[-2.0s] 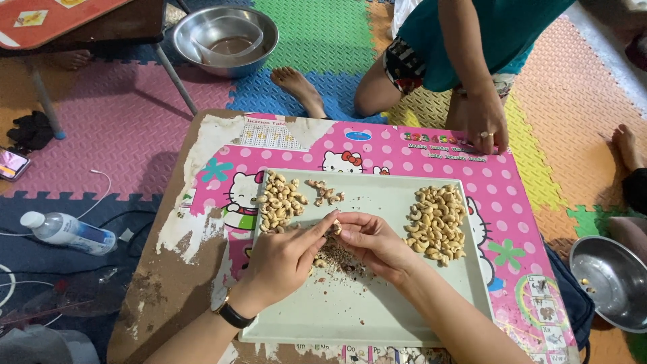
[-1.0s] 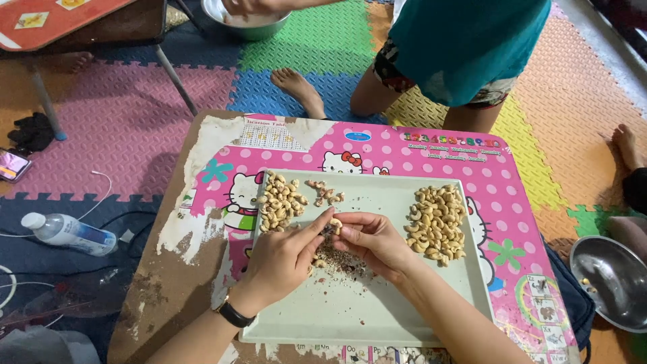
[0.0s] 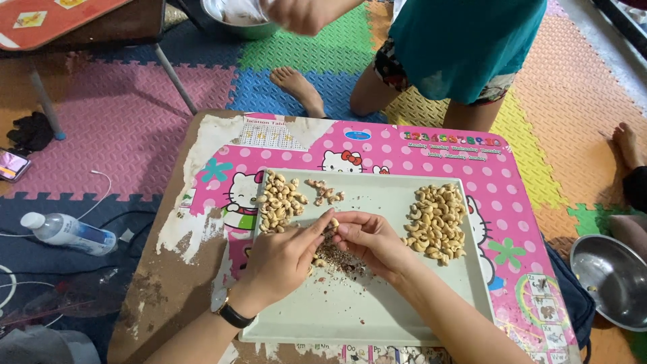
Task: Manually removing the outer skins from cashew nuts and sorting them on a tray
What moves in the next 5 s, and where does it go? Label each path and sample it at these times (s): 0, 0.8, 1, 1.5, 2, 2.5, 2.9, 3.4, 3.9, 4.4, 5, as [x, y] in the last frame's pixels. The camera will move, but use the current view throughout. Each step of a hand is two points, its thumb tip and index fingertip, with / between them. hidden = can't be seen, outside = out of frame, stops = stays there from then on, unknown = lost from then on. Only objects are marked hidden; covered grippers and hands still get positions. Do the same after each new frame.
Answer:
cashew nut: [334, 224] [334, 226] [335, 227] [334, 227] [335, 229] [333, 225] [340, 225] [339, 229] stops
left hand: [316, 236]/[331, 207] [315, 239]/[335, 210] [314, 239]/[337, 211] [313, 239]/[335, 211] [313, 239]/[338, 212] [307, 238]/[334, 211] [319, 241]/[336, 220] [318, 242]/[340, 214] stops
right hand: [343, 230]/[333, 219] [342, 232]/[333, 220] [342, 232]/[334, 219] [342, 232]/[332, 219] [342, 234]/[335, 221] [344, 229]/[331, 220] [349, 215]/[338, 216] [347, 220]/[337, 221] [347, 224]/[340, 223] stops

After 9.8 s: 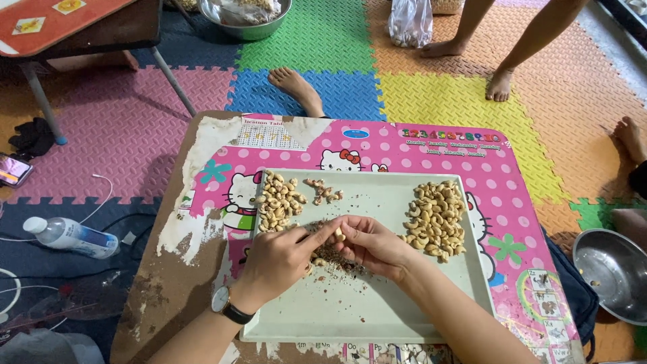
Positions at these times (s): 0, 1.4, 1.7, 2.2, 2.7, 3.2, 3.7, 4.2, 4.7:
small black-handled knife: hidden [297, 217] [296, 213] [296, 217] [297, 217] [299, 218] [299, 222] [317, 234] hidden
cashew nut: hidden hidden hidden hidden hidden hidden [327, 248] [335, 232] [332, 233]
left hand: [304, 245]/[339, 215] [301, 223]/[298, 226] [301, 215]/[297, 213] [298, 218]/[296, 221] [297, 219]/[300, 220] [300, 220]/[303, 218] [300, 223]/[306, 221] [313, 241]/[327, 212] [309, 242]/[329, 213]
right hand: [343, 228]/[332, 226] [427, 222]/[422, 216] [404, 215]/[397, 204] [331, 194]/[327, 188] [328, 225]/[327, 221] [318, 268]/[312, 261] [326, 246]/[326, 242] [340, 229]/[331, 223] [341, 232]/[330, 223]

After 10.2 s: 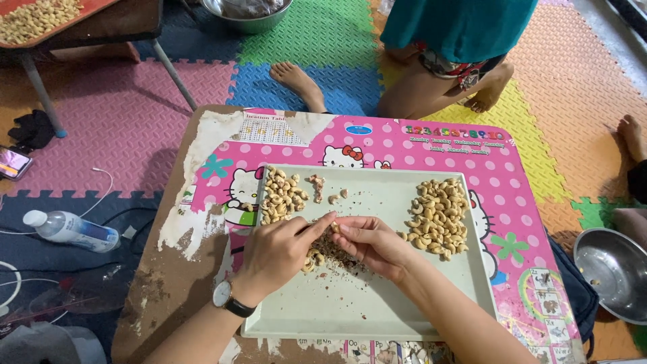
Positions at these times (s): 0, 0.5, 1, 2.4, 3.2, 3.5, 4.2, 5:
small black-handled knife: hidden [314, 224] hidden hidden hidden hidden hidden [291, 222]
left hand: [315, 228]/[331, 214] [318, 229]/[321, 223] [319, 228]/[332, 212] [318, 229]/[334, 212] [318, 230]/[336, 213] [314, 225]/[331, 209] [304, 213]/[313, 194] [294, 225]/[293, 220]
right hand: [345, 230]/[336, 223] [345, 228]/[334, 219] [344, 231]/[335, 220] [347, 227]/[336, 218] [346, 225]/[333, 219] [344, 225]/[332, 219] [322, 244]/[317, 239] [428, 225]/[427, 218]

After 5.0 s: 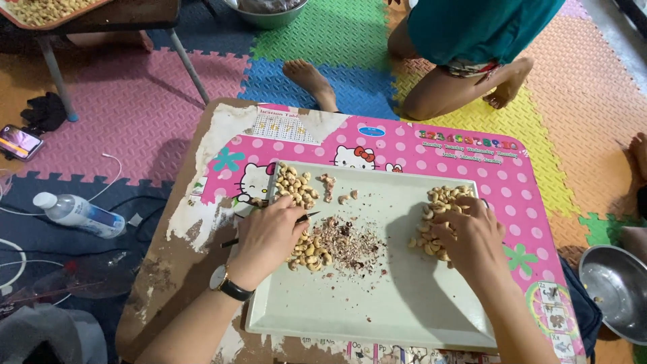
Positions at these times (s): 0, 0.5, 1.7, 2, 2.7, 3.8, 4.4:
small black-handled knife: [300, 218] [304, 216] [333, 232] [338, 236] hidden hidden hidden
left hand: [303, 222]/[302, 217] [313, 222]/[313, 220] [328, 242]/[347, 215] [327, 244]/[353, 216] [328, 239]/[354, 214] [320, 234]/[349, 212] [325, 237]/[348, 213]
right hand: [438, 229]/[437, 222] [334, 230]/[327, 216] [359, 232]/[346, 219] [358, 233]/[345, 223] [359, 229]/[350, 222] [354, 231]/[347, 220] [354, 233]/[348, 219]

